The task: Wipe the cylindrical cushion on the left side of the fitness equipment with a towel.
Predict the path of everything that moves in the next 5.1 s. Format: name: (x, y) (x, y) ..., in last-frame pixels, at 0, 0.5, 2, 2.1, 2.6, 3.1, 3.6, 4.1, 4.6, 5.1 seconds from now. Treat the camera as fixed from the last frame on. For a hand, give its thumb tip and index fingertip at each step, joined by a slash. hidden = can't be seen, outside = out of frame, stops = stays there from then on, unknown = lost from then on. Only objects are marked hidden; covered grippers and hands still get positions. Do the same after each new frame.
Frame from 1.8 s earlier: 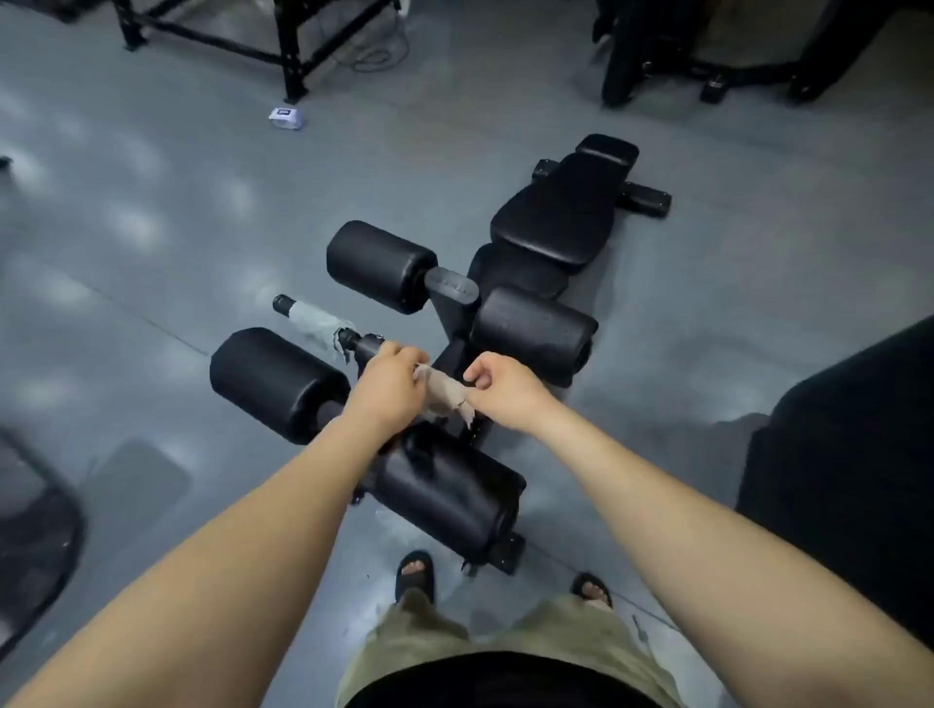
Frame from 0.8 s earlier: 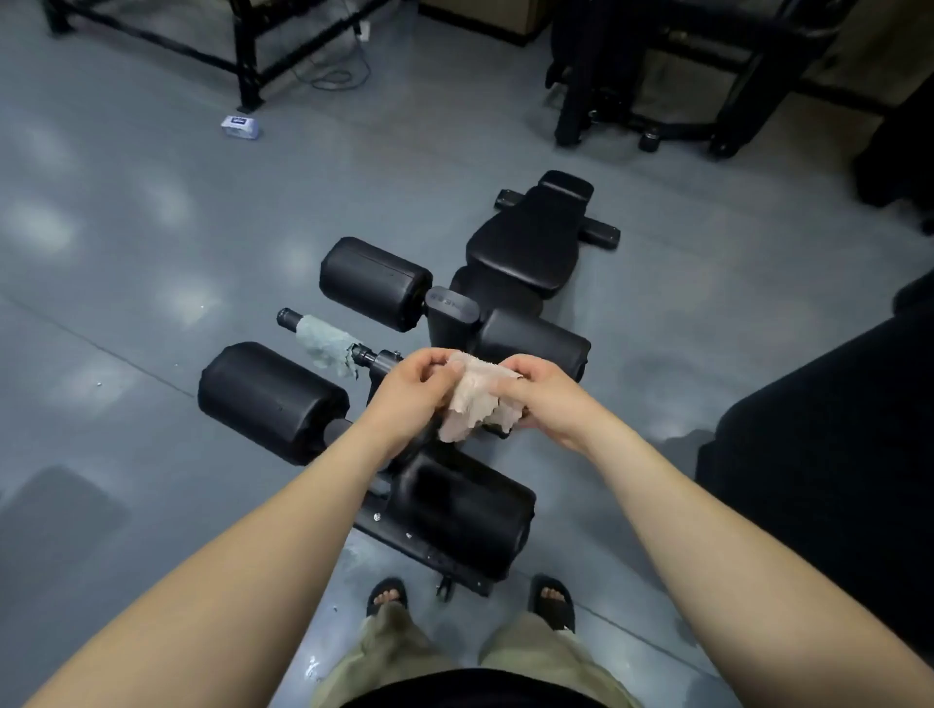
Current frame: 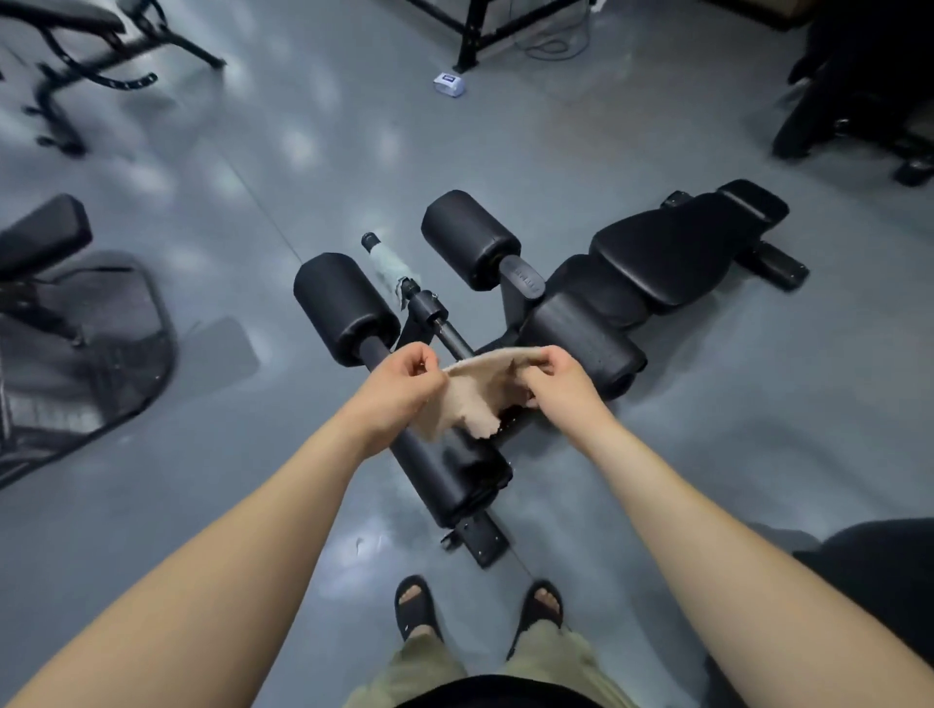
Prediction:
small beige towel: (471, 393) (419, 417) (417, 413) (424, 422) (426, 439) (438, 464) (439, 459) (454, 479) (466, 499) (434, 450)
black cylindrical roller cushion: (451, 470) (451, 470) (450, 455) (449, 454) (444, 454) (450, 451) (444, 447) stops
left hand: (436, 380)/(431, 377) (401, 397)/(424, 373) (431, 463)/(390, 414) (430, 462)/(390, 414) (430, 463)/(391, 416) (430, 463)/(390, 416) (426, 465)/(399, 433) (435, 485)/(410, 457) (430, 484)/(407, 458) (432, 495)/(405, 464)
right hand: (523, 371)/(518, 368) (430, 405)/(429, 411) (435, 423)/(428, 417) (439, 435)/(435, 429) (440, 442)/(437, 441) (452, 477)/(439, 472) (454, 470)/(442, 466) (473, 483)/(458, 483) (486, 499)/(472, 501) (449, 451)/(440, 447)

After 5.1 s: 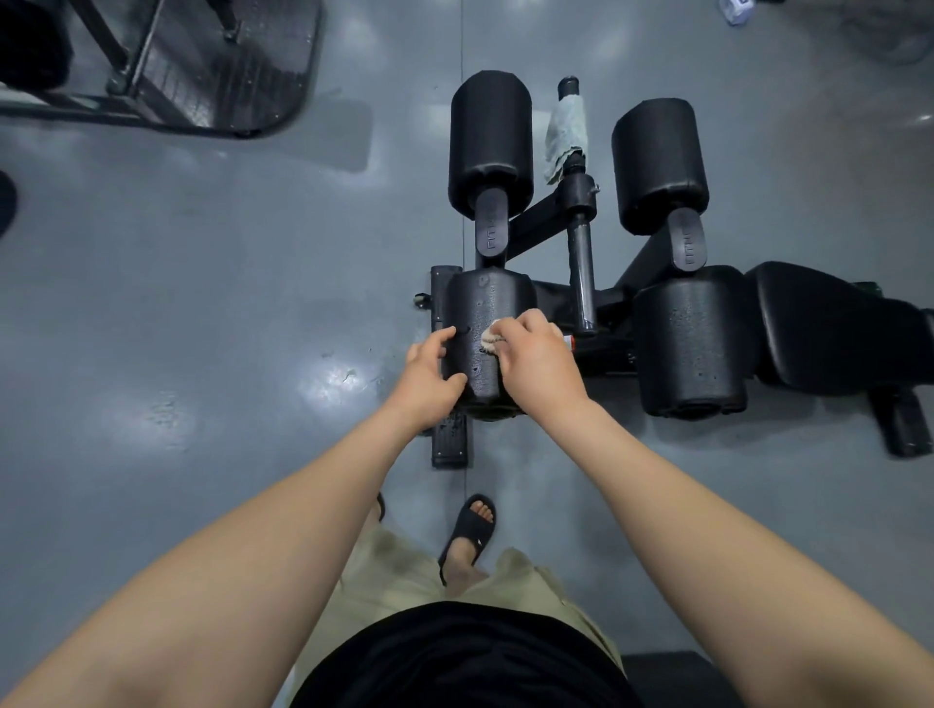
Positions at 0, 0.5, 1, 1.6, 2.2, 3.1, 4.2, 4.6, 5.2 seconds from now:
small beige towel: (490, 337) (484, 333) (483, 373) (491, 354) (490, 277) (493, 299) (491, 299) (488, 310) (489, 315)
left hand: (459, 375)/(453, 331) (463, 374)/(457, 332) (460, 374)/(467, 331) (468, 374)/(470, 331) (470, 373)/(471, 328) (475, 370)/(476, 324) (481, 371)/(457, 329) (469, 368)/(456, 332) (465, 368)/(456, 329)
right hand: (503, 347)/(497, 339) (500, 350)/(487, 341) (501, 388)/(484, 377) (507, 369)/(494, 359) (511, 294)/(493, 278) (513, 322)/(493, 299) (513, 322)/(490, 306) (512, 331)/(487, 318) (509, 338)/(490, 322)

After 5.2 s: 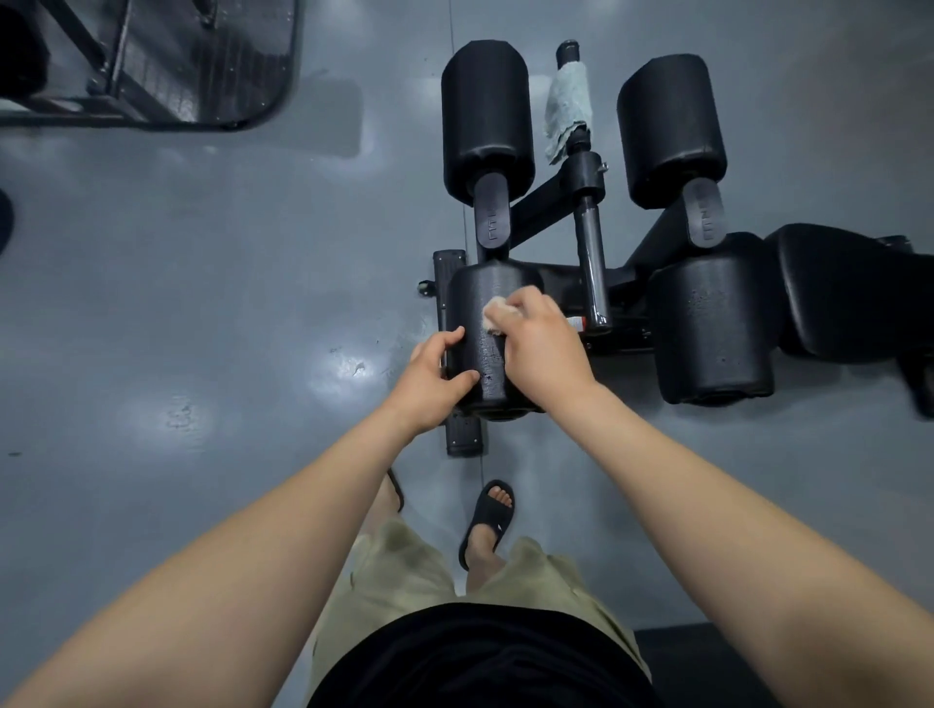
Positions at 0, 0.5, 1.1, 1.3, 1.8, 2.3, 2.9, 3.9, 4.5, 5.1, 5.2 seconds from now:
small beige towel: (495, 314) (506, 268) (504, 335) (508, 376) (521, 363) (515, 393) (508, 352) (497, 297) (493, 265) (479, 265) (479, 265)
left hand: (473, 371)/(461, 329) (474, 371)/(463, 328) (475, 373)/(463, 332) (479, 373)/(466, 331) (493, 374)/(479, 333) (465, 373)/(481, 337) (470, 384)/(479, 338) (477, 378)/(466, 328) stops
right hand: (518, 337)/(496, 321) (524, 291)/(508, 273) (532, 370)/(499, 343) (538, 409)/(501, 385) (529, 388)/(513, 361) (524, 407)/(508, 389) (513, 364)/(509, 354) (511, 312)/(505, 304) (516, 276)/(504, 268) (510, 285)/(485, 279) (509, 284)/(486, 279)

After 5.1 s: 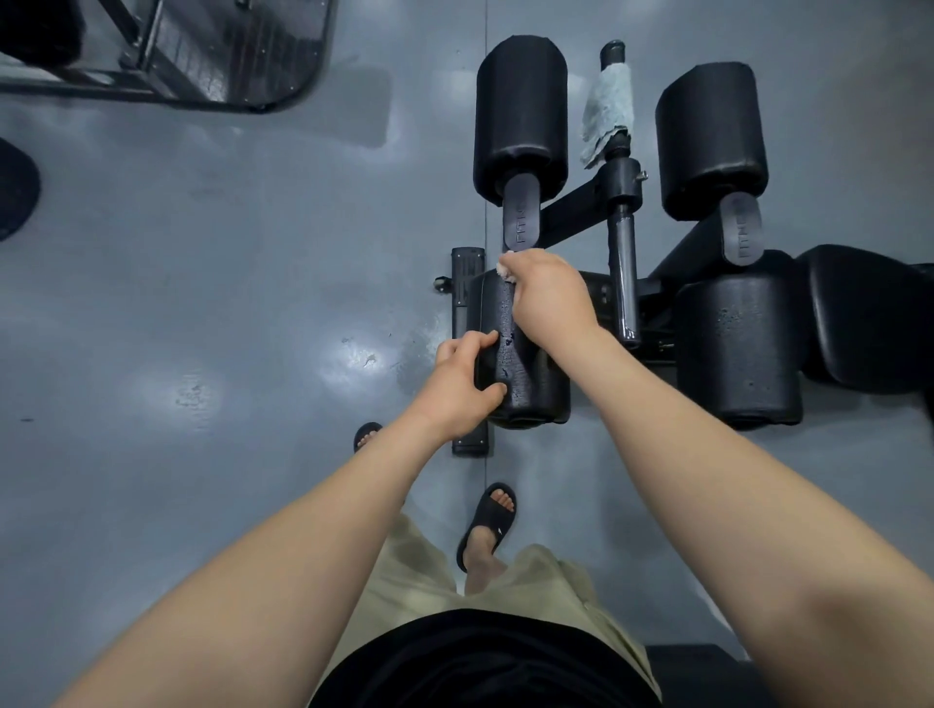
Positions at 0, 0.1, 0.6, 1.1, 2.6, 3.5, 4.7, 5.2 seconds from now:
small beige towel: (505, 269) (505, 269) (533, 286) (540, 278) (537, 351) (532, 396) (575, 385) (541, 390)
left hand: (500, 386)/(491, 335) (501, 386)/(492, 335) (517, 386)/(509, 332) (509, 393)/(490, 331) (468, 379)/(495, 340) (490, 374)/(491, 336) (509, 376)/(507, 337) (506, 376)/(505, 335)
right hand: (535, 292)/(511, 283) (534, 291)/(511, 283) (547, 322)/(523, 315) (557, 316)/(530, 284) (549, 405)/(521, 371) (521, 430)/(521, 419) (588, 414)/(576, 386) (554, 417)/(545, 380)

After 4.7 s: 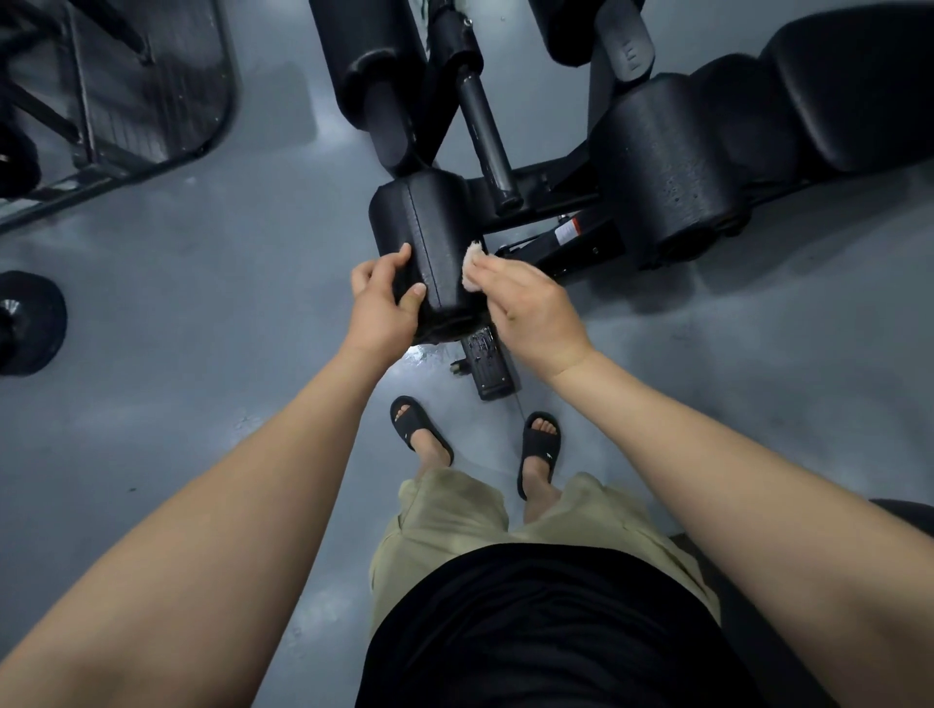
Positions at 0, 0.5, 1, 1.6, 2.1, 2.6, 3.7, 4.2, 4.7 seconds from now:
small beige towel: (473, 267) (452, 287) (410, 192) (382, 181) (396, 191) (406, 207) (431, 255) (409, 191) (422, 231)
left hand: (418, 286)/(405, 250) (416, 288)/(404, 249) (414, 289)/(401, 250) (400, 284)/(377, 258) (412, 282)/(387, 258) (414, 281)/(388, 257) (400, 298)/(393, 254) (407, 298)/(394, 255) (401, 296)/(384, 254)
right hand: (497, 291)/(474, 268) (473, 308)/(453, 276) (426, 220)/(409, 192) (410, 191)/(392, 197) (423, 217)/(399, 216) (429, 235)/(405, 230) (460, 289)/(428, 259) (437, 221)/(406, 199) (434, 272)/(402, 243)

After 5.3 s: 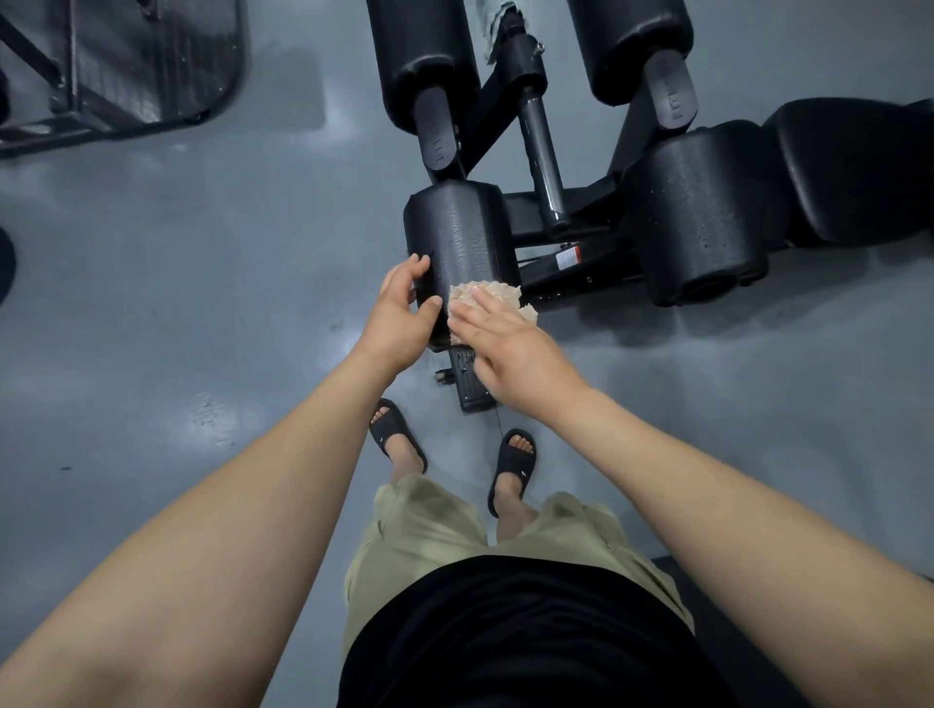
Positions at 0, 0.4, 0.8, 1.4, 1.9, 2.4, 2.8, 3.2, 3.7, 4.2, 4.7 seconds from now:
small beige towel: (489, 307) (486, 306) (516, 318) (490, 296) (482, 296) (462, 237) (450, 196) (455, 226) (437, 204) (478, 229) (458, 195)
left hand: (435, 298)/(426, 260) (439, 300)/(428, 262) (469, 289)/(456, 254) (447, 307)/(437, 272) (446, 304)/(434, 267) (445, 304)/(433, 272) (442, 306)/(433, 272) (442, 305)/(431, 273) (447, 303)/(436, 264) (443, 299)/(421, 256) (440, 301)/(423, 264)
right hand: (485, 351)/(454, 321) (482, 333)/(467, 305) (535, 341)/(518, 313) (509, 282)/(503, 254) (480, 319)/(481, 294) (470, 241)/(463, 211) (462, 194)/(458, 188) (461, 245)/(463, 212) (460, 191)/(443, 178) (479, 253)/(504, 199) (473, 204)/(478, 153)

